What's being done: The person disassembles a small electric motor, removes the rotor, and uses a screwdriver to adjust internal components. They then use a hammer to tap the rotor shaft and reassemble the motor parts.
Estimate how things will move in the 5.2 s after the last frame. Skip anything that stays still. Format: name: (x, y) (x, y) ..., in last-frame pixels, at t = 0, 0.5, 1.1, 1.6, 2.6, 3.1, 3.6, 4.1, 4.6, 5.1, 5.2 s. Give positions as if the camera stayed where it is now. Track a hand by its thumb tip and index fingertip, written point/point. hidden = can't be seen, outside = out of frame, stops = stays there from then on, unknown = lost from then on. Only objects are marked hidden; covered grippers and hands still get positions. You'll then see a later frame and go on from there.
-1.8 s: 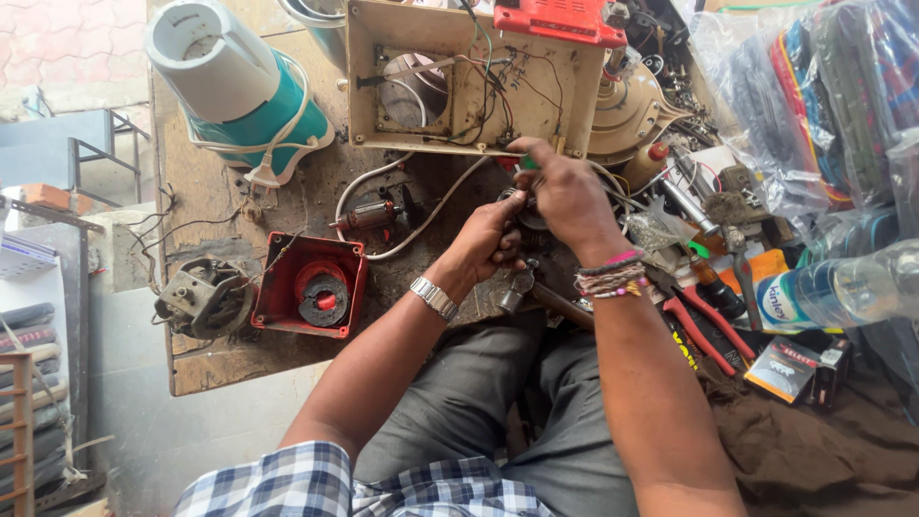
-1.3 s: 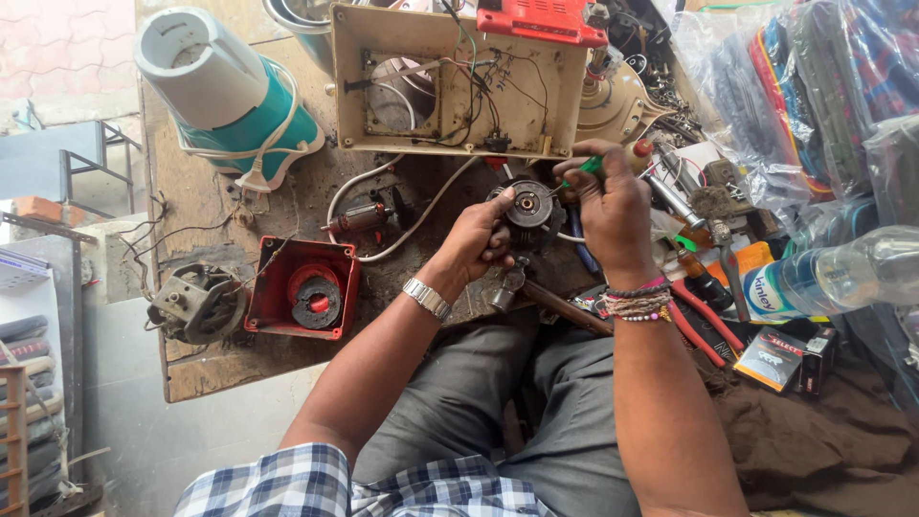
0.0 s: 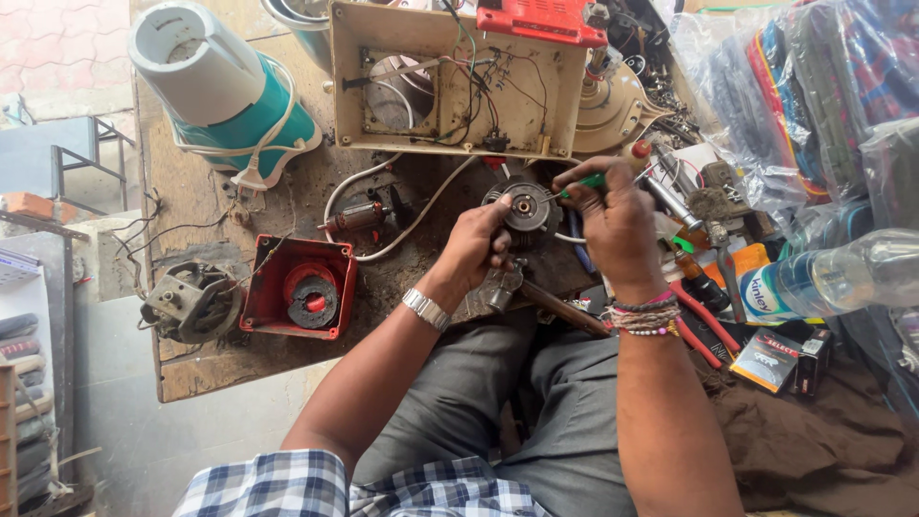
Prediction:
small green-handled screwdriver: (583, 184) (536, 208) (562, 197) (585, 187) (630, 188) (606, 193) stops
large screwdriver with black and amber handle: (692, 271) (692, 271) (692, 271) (692, 271) (692, 271) (692, 271) (692, 271) (692, 271) (696, 261) (755, 220) (805, 180)
left hand: (506, 197)/(516, 219) (511, 200)/(517, 218) (512, 201)/(514, 217) (519, 200)/(516, 218) (436, 205)/(439, 202) (388, 181)/(448, 197) (369, 186)/(416, 197) (396, 201)/(420, 236) (445, 229)/(451, 221) (479, 218)/(478, 211) (485, 211)/(488, 211)
right hand: (569, 181)/(576, 170) (532, 214)/(526, 192) (534, 218)/(522, 202) (570, 191)/(576, 176) (625, 188)/(638, 177) (497, 247)/(529, 179) (408, 277)/(387, 218) (535, 218)/(547, 188) (710, 287)/(719, 270) (753, 232)/(794, 222) (792, 191)/(861, 173)

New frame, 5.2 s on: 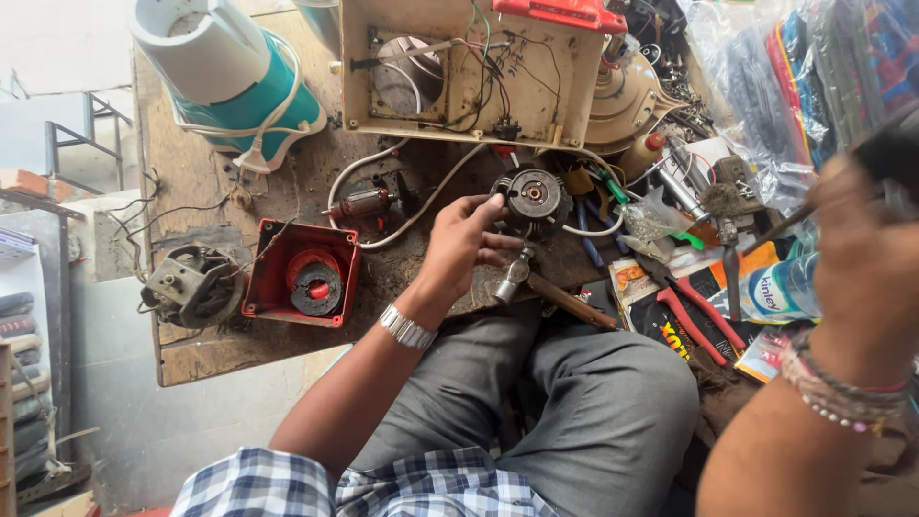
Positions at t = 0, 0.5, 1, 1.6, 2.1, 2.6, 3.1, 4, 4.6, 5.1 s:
large screwdriver with black and amber handle: (847, 180) (621, 118) (620, 117) (607, 116) (580, 109) (597, 118) (580, 113) (577, 105) (570, 107) (572, 111)
left hand: (495, 200)/(497, 200) (514, 179)/(533, 186) (516, 180)/(535, 189) (515, 182)/(531, 189) stops
right hand: (827, 190)/(907, 172) (595, 115)/(688, 65) (595, 123)/(690, 68) (591, 121)/(674, 56) (568, 111)/(599, 51) (611, 113)/(628, 70) (584, 123)/(592, 73) (561, 111)/(593, 40) (557, 112)/(576, 47) (566, 113)/(597, 45)

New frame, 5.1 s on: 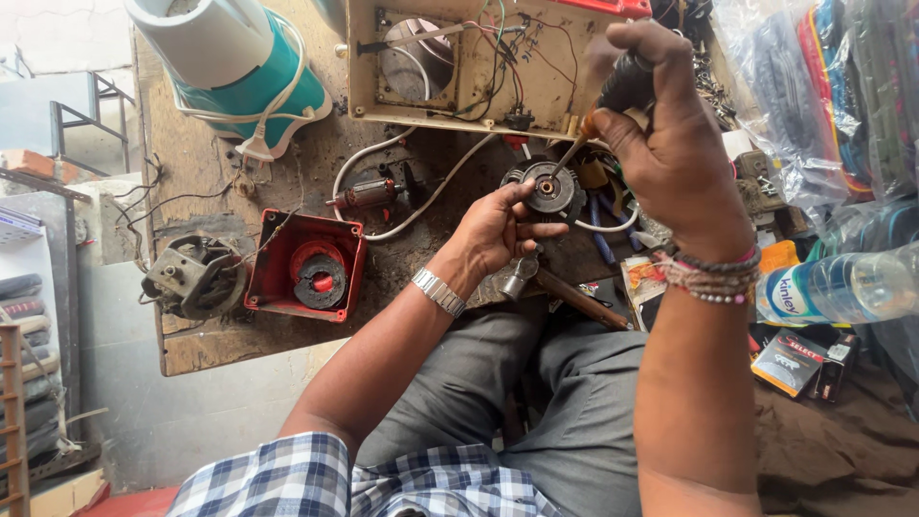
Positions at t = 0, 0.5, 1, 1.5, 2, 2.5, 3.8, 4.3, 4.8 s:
large screwdriver with black and amber handle: (600, 113) (621, 113) (587, 110) (605, 113) (601, 121) (594, 124) (591, 118) (580, 122) (579, 120)
right hand: (585, 114)/(621, 45) (587, 110)/(652, 27) (568, 106)/(591, 42) (576, 115)/(642, 34) (568, 124)/(637, 49) (554, 127)/(621, 51) (569, 119)/(605, 54) (570, 124)/(591, 61) (565, 127)/(591, 52)

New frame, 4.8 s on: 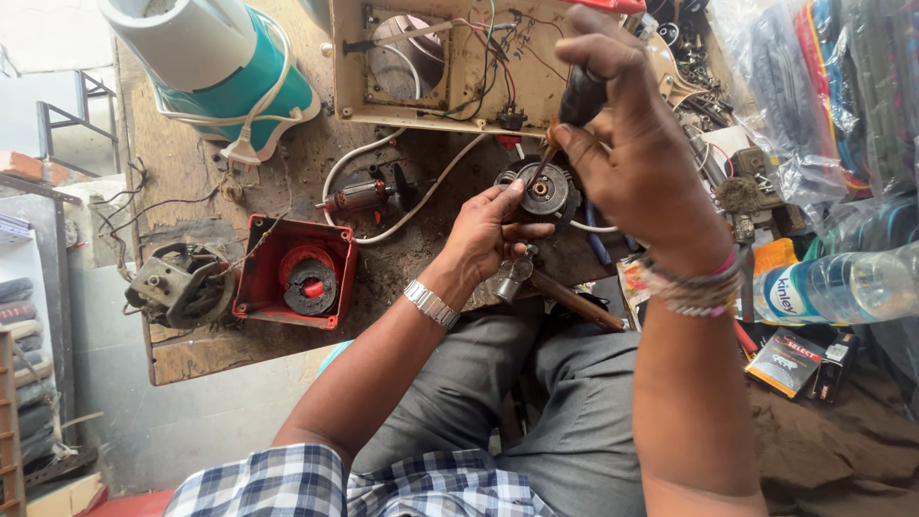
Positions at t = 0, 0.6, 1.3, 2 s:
large screwdriver with black and amber handle: (567, 121) (571, 123) (584, 126) (600, 125)
right hand: (553, 127)/(579, 51) (569, 125)/(578, 67) (582, 114)/(596, 55) (574, 103)/(626, 46)

